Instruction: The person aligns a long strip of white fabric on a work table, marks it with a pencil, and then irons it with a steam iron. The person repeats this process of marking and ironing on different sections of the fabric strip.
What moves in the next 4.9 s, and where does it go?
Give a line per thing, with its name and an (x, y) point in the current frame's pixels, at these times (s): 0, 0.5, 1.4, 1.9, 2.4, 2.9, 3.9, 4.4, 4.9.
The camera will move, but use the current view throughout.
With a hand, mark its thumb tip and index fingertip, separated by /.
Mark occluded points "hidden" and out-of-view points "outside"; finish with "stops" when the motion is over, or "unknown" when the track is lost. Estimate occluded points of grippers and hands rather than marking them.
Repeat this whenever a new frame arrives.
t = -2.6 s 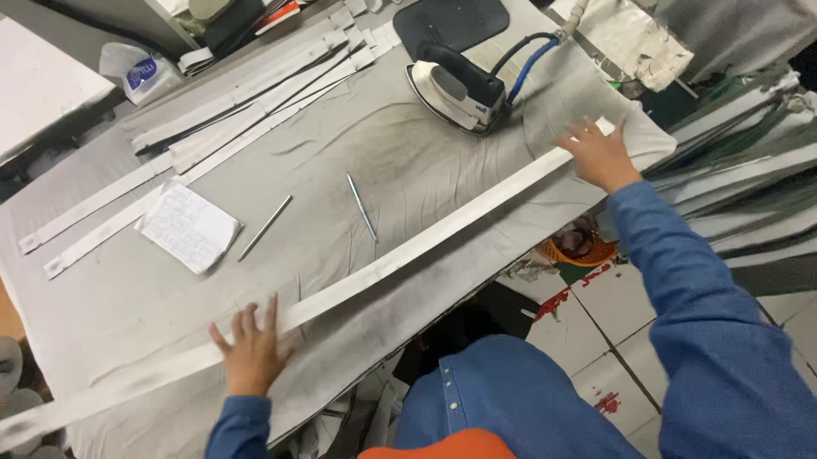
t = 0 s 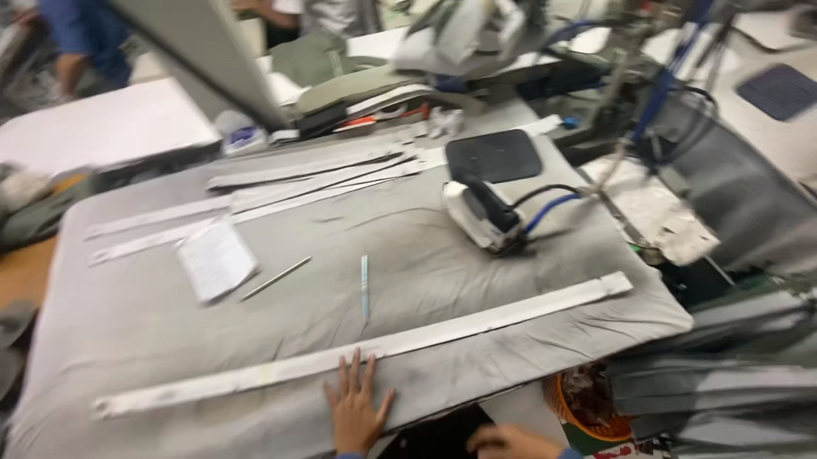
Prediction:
long white template strip with notches: (370, 348) (329, 329) stops
light blue pencil: (365, 288) (367, 295) (379, 350) (386, 385) (368, 361) (306, 401) (569, 332) (639, 295) (549, 337)
steam iron with black handle: (483, 214) (483, 214) (494, 199) (507, 202) stops
white fabric strip with green backing: hidden hidden hidden outside outside outside (317, 381) (383, 365) (357, 372)
left hand: (395, 396)/(373, 362) (366, 391)/(346, 362) outside outside outside outside (180, 420)/(145, 410) (245, 406)/(200, 404) (128, 443)/(127, 436)

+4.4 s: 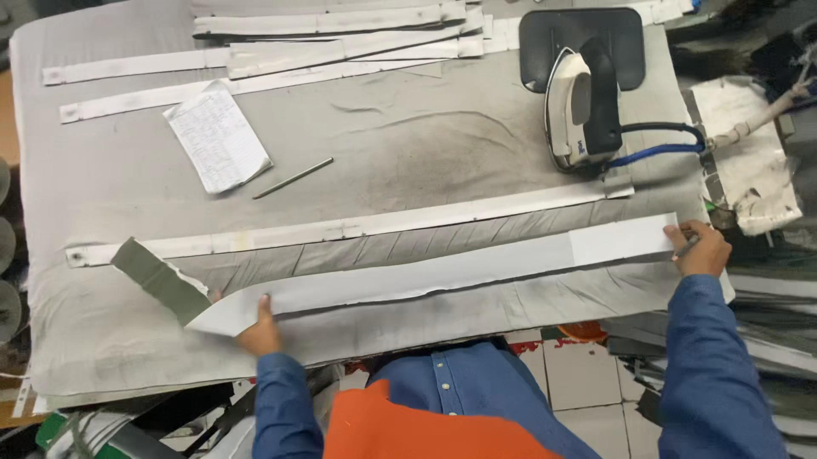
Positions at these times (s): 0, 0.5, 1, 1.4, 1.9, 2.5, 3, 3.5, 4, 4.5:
long white template strip with notches: (347, 228) (347, 228) (347, 228) (352, 228) (344, 284) (370, 278) (375, 278) (387, 276) stops
light blue pencil: (686, 249) (574, 276) (573, 275) (482, 247) (469, 306) (596, 276) (680, 252) (625, 276) stops
white fabric strip with green backing: (402, 280) (377, 287) (368, 281) (364, 282) (364, 282) (364, 282) (388, 289) (380, 292) stops
left hand: (262, 302)/(217, 299) (150, 325)/(147, 317) (97, 324)/(90, 318) (147, 303)/(113, 292) (242, 323)/(248, 292) (344, 302)/(357, 282) (359, 297)/(370, 281) (369, 296)/(384, 279) (379, 296)/(387, 278) (381, 295)/(390, 278)
right hand: (665, 231)/(676, 236) (564, 263)/(560, 250) (566, 266)/(565, 246) (481, 235)/(468, 216) (459, 288)/(447, 274) (588, 257)/(595, 249) (662, 238)/(675, 234) (624, 258)/(624, 243) stops

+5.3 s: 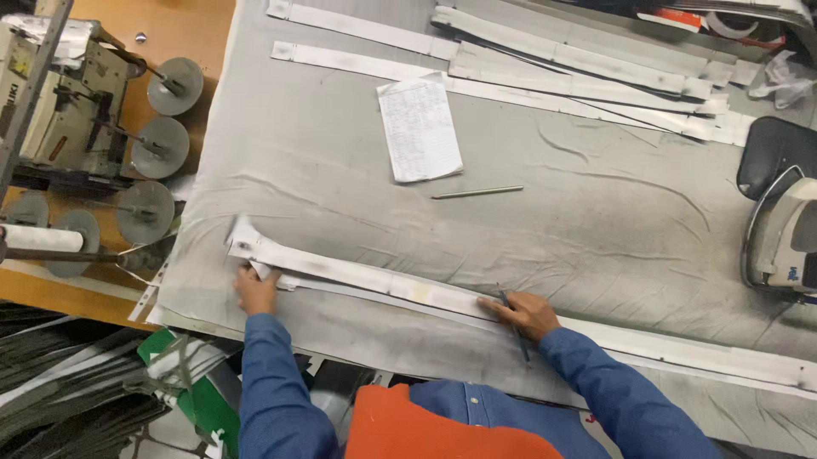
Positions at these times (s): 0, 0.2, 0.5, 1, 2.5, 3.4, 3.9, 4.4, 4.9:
light blue pencil: (516, 326) (508, 327) (511, 323) (511, 325) (255, 218) (287, 253) (282, 272) (458, 300) (416, 321)
left hand: (281, 273)/(250, 268) (271, 274)/(263, 270) (246, 260)/(237, 250) (232, 250)/(214, 249) (313, 276)/(268, 256) (238, 279)/(242, 253) (240, 276)/(245, 256) (273, 273)/(284, 265) (376, 300)/(389, 290)
right hand: (501, 312)/(485, 305) (494, 312)/(479, 307) (498, 311)/(481, 306) (498, 309)/(483, 305) (228, 242)/(230, 239) (251, 257)/(255, 254) (251, 272)/(254, 269) (416, 280)/(418, 278) (390, 313)/(392, 311)

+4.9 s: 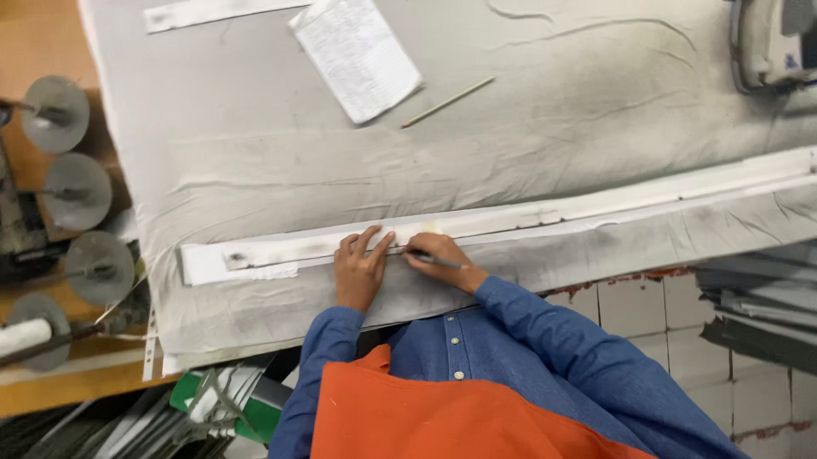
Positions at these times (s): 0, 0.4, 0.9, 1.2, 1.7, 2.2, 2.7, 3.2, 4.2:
light blue pencil: (434, 260) (573, 262) (585, 258) (605, 255) (751, 246) (746, 228) outside outside outside
left hand: (385, 256)/(394, 241) (486, 247)/(496, 231) (500, 237)/(519, 225) (500, 238)/(519, 225) (565, 231)/(578, 220) (658, 207)/(676, 192) (653, 212)/(666, 198) (752, 197)/(765, 183) outside
right hand: (405, 264)/(405, 260) (532, 241)/(532, 239) (552, 238)/(553, 235) (572, 234)/(574, 231) (712, 218)/(711, 217) (709, 207)/(709, 204) outside outside outside

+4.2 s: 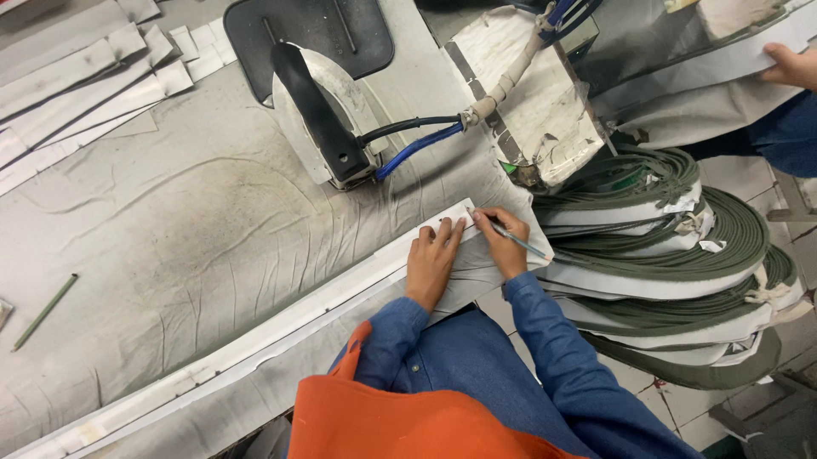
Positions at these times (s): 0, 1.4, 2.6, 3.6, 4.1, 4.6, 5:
light blue pencil: (508, 235) (321, 151) (492, 219) (303, 325) (229, 371) (172, 410) (146, 397)
steam iron with black handle: (324, 117) (317, 142) (477, 196) (321, 280) (260, 317) (212, 346) (201, 341)
white fabric strip with green backing: (192, 390) (192, 390) (192, 390) (192, 390) (203, 394) (202, 392) (178, 401)
left hand: (447, 246)/(457, 230) (460, 243)/(460, 227) (414, 269)/(413, 243) (264, 345)/(270, 334) (191, 385)/(202, 372) (164, 400)/(173, 387) (150, 404)/(160, 395)
right hand: (475, 220)/(475, 219) (301, 161)/(276, 108) (455, 239)/(454, 210) (278, 349)/(283, 317) (203, 397)/(211, 361) (139, 428)/(155, 394) (124, 411)/(136, 384)

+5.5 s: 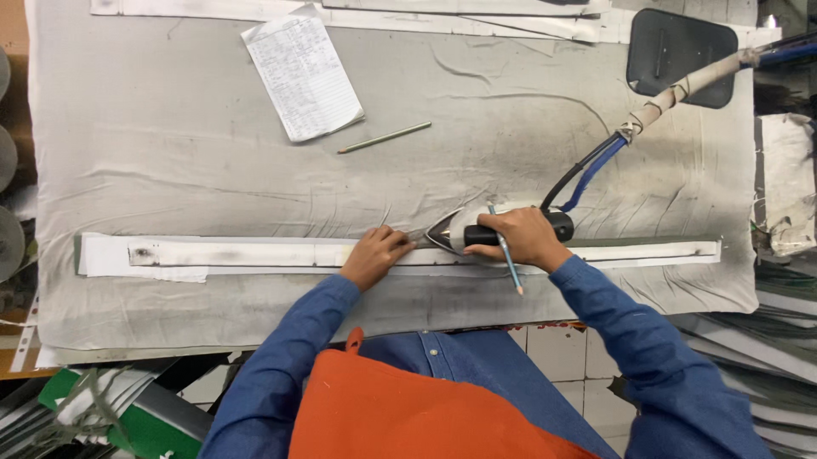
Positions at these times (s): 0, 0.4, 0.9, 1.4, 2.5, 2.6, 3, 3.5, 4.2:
light blue pencil: (506, 250) (466, 254) (403, 255) (308, 260) (157, 258) (150, 259) (121, 257) (72, 260) hidden
steam iron with black handle: (495, 229) (462, 230) (396, 227) (305, 230) (164, 230) (155, 231) (126, 228) (81, 229) (111, 217)
left hand: (405, 254)/(413, 252) (367, 263)/(377, 251) (317, 274)/(321, 249) (239, 272)/(242, 252) (136, 271)/(136, 253) (134, 274)/(132, 253) (104, 271)/(103, 251) (85, 270)/(70, 251) (189, 318)/(187, 309)
right hand: (470, 258)/(484, 237) (434, 262)/(449, 239) (368, 259)/(387, 239) (270, 263)/(294, 240) (121, 265)/(155, 241) (112, 265)/(149, 241) (81, 267)/(120, 241) (29, 267)/(72, 241) (37, 213)/(99, 205)

